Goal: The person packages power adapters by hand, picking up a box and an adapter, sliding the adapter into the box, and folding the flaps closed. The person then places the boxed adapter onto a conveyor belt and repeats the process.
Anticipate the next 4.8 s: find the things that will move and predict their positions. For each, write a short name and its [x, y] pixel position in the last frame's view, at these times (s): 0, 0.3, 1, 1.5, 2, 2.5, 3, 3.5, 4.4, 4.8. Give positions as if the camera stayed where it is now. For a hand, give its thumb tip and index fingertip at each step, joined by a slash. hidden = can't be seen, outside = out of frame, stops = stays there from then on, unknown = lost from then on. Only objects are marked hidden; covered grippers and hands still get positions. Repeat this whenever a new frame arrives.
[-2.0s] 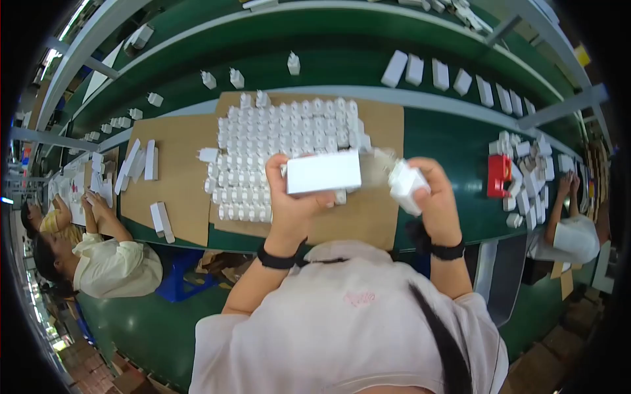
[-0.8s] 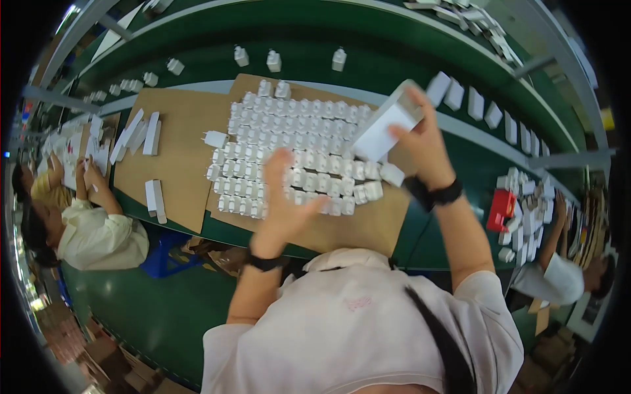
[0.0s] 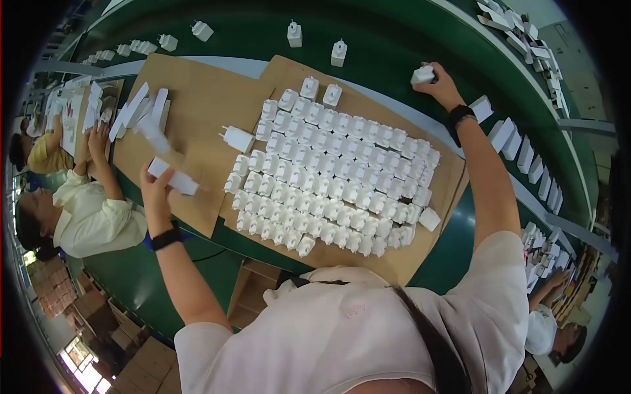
small white box: [173, 177] [340, 204] [425, 293] [432, 259] [483, 110] [480, 106] stops
small white box: hidden [194, 119] [194, 119] [194, 119] [194, 119] [186, 106] [146, 210] [188, 274] [410, 279] [390, 295]
white power adapter: [423, 75] [487, 207] [486, 345] [472, 296] hidden hidden hidden hidden hidden hidden
white power adapter: [338, 53] [338, 53] [338, 53] [338, 53] [338, 53] [338, 53] [493, 218] [496, 254] [493, 327] [460, 376]
left hand: [172, 168]/[157, 159] [321, 243]/[295, 167] [407, 311]/[421, 278] [406, 282]/[422, 273] [175, 118]/[158, 101] [196, 118]/[178, 93] [149, 207]/[128, 183] [191, 271]/[164, 242] [411, 301]/[417, 270] [370, 281]/[398, 273]
right hand: [419, 87]/[424, 68] [481, 214]/[481, 152] [478, 335]/[500, 323] [466, 300]/[480, 293] [498, 114]/[499, 93] [390, 83]/[386, 55] [491, 156]/[495, 151] [494, 236]/[509, 230] [476, 297]/[488, 270] [453, 339]/[466, 318]

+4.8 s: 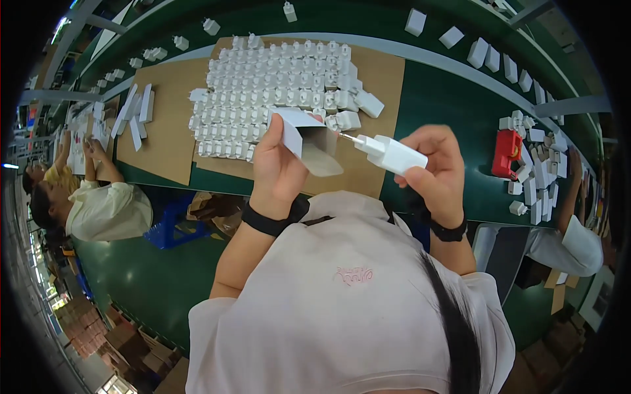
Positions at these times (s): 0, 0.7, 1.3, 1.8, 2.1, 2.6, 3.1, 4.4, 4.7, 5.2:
small white box: [308, 140] [312, 121] [400, 26] [396, 15] [392, 5] stops
small white box: [135, 133] [135, 133] [135, 133] [140, 119] [133, 109] [253, 88] [291, 88] [367, 21] [374, 8] [397, 18]
small white box: hidden hidden hidden hidden hidden hidden [126, 108] [146, 133] [142, 140] [134, 153]
white power adapter: [394, 155] [314, 115] hidden hidden hidden hidden hidden hidden hidden hidden
white power adapter: [289, 12] [289, 12] [289, 12] [307, 1] [313, 1] [307, 96] [312, 81] hidden hidden hidden
left hand: [269, 114]/[301, 108] [270, 107]/[301, 96] [154, 141]/[140, 144] [151, 127]/[144, 129] [146, 119]/[141, 113] [254, 103]/[284, 88] [283, 101]/[309, 83] [147, 130]/[137, 128] [142, 136]/[133, 135] [132, 147]/[125, 145]
right hand: [407, 171]/[411, 136] [348, 163]/[357, 111] [390, 7]/outside [332, 16]/[323, 3] [374, 43]/[368, 24] [331, 131]/[345, 90] [326, 129]/[348, 53] [381, 12]/[368, 2] [366, 1]/outside [351, 2]/outside

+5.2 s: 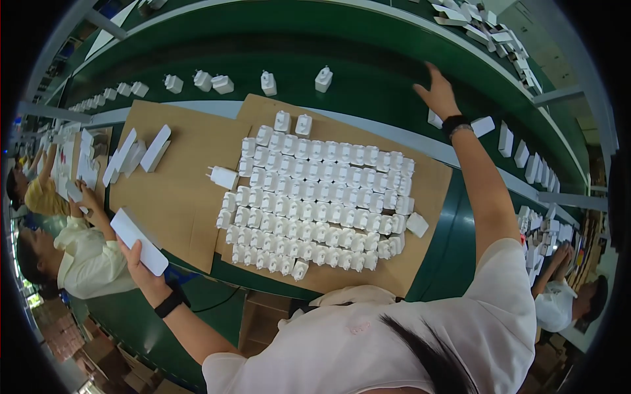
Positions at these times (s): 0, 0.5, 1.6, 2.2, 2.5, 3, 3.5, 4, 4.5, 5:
small white box: [139, 241] [202, 238] [467, 331] [450, 336] [468, 338] [464, 332] [434, 120] [460, 128] stops
small white box: hidden hidden hidden hidden hidden [165, 217] [165, 217] [153, 216] [304, 246] [386, 250]
white power adapter: [323, 79] [342, 82] [517, 365] outside [512, 361] hidden hidden hidden hidden hidden
white power adapter: [268, 83] [268, 83] [268, 83] [268, 83] [268, 83] [268, 83] [268, 83] [328, 108] [427, 331] [449, 347]
left hand: [138, 240]/[126, 228] [204, 249]/[205, 212] [429, 324]/[428, 279] [422, 318]/[421, 292] [399, 309]/[394, 276] [382, 302]/[377, 270] [148, 226]/[133, 222] [156, 205]/[138, 200] [260, 297]/[289, 276] [373, 308]/[388, 291]
right hand: [413, 89]/[424, 63] [352, 91]/[355, 80] [473, 334]/[480, 309] [473, 318]/[488, 307] [460, 328]/[469, 319] [441, 295]/[468, 238] [443, 109]/[448, 96] [338, 121]/[327, 93] [443, 313]/[452, 264] [444, 348]/[459, 329]

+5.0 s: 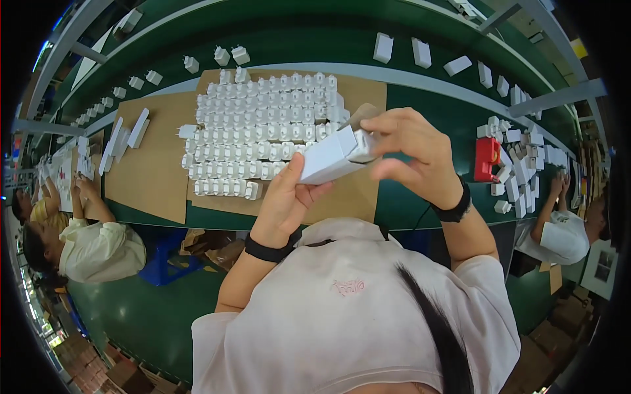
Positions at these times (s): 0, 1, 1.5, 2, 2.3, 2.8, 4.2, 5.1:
small white box: [335, 153] [406, 47] stops
small white box: [139, 128] [140, 133] [136, 170] [317, 145] [322, 145] [329, 85] [372, 42] [372, 42]
small white box: hidden hidden [115, 138] [115, 138] [115, 138] [115, 138] [281, 132] [333, 51]
white power adapter: [240, 55] [240, 55] [281, 31] [349, 101] [340, 124] hidden hidden hidden
white power adapter: [222, 56] [222, 56] [222, 56] [222, 56] [222, 56] [222, 56] [311, 107] hidden
left hand: [294, 152]/[317, 151] [138, 143]/[134, 137] [121, 169]/[137, 152] [319, 158]/[298, 126] [331, 158]/[312, 129] [230, 106]/[212, 87] [289, 147]/[269, 118] [135, 139]/[125, 128]
right hand: [373, 169]/[381, 140] [299, 40]/[290, 23] [295, 45]/[291, 36] [370, 126]/[365, 83] [354, 141]/[351, 107] [302, 61]/[304, 27] [329, 121]/[321, 99] [337, 43]/[338, 28]

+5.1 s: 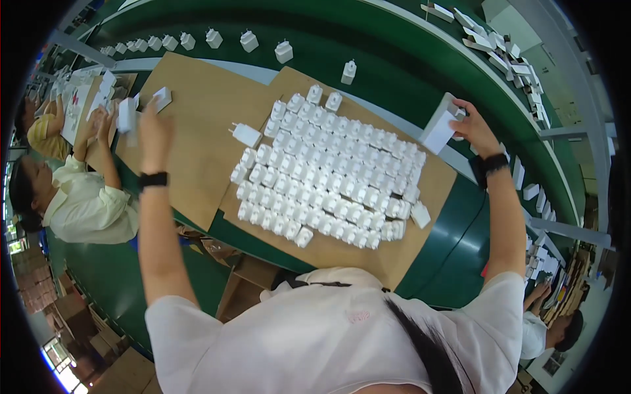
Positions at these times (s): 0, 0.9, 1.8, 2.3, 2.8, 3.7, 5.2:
small white box: [440, 125] hidden [496, 165] stops
small white box: [160, 98] [181, 124] [439, 272] [452, 279] [448, 280] [439, 286] [436, 280]
white power adapter: [348, 72] [426, 89] [464, 302] [476, 294] [492, 313] hidden hidden
left hand: [175, 113]/[167, 94] [181, 144]/[171, 133] [460, 261]/[449, 235] [460, 288]/[462, 261] [444, 289]/[455, 275] [450, 301]/[450, 279] [440, 300]/[450, 284]
right hand: [451, 124]/[454, 103] [427, 116]/[427, 85] [460, 304]/[452, 271] [471, 296]/[458, 269] [474, 305]/[492, 289] [454, 295]/[461, 279] [453, 294]/[453, 282]

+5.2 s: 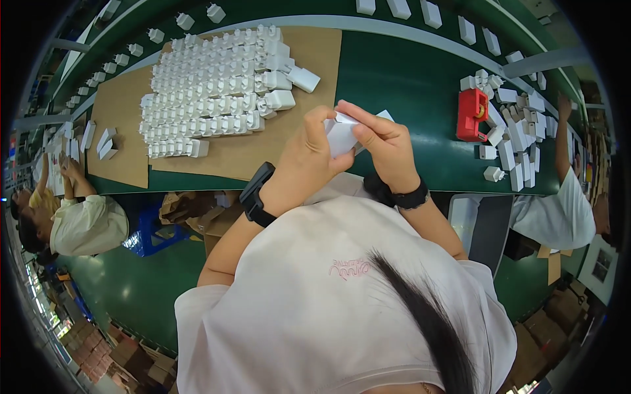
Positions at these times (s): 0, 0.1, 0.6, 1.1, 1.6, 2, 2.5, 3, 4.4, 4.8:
small white box: [341, 135] [338, 135] [335, 128] [341, 17] [366, 4] stops
small white box: [107, 150] [107, 150] [107, 150] [107, 150] [107, 150] [106, 155] [184, 133] [260, 123] [261, 111] [262, 112]
white power adapter: [304, 80] [304, 80] [304, 80] [304, 80] [304, 80] [304, 80] [293, 63] [266, 87] hidden hidden
left hand: [349, 153]/[328, 114] [347, 150]/[327, 112] [349, 142]/[318, 101] [238, 181]/[228, 172] [106, 170]/[101, 161] [111, 156]/[102, 150] [179, 139]/[178, 127] [266, 140]/[254, 107] [269, 123]/[241, 90] [272, 126]/[242, 90]
right hand: [354, 132]/[342, 115] [352, 131]/[341, 113] [345, 130]/[337, 107] outside [356, 24]/[352, 16] [321, 74]/[318, 54] [293, 75]/[305, 54] [275, 117]/[261, 79] [285, 101]/[273, 83] [289, 98]/[276, 81]

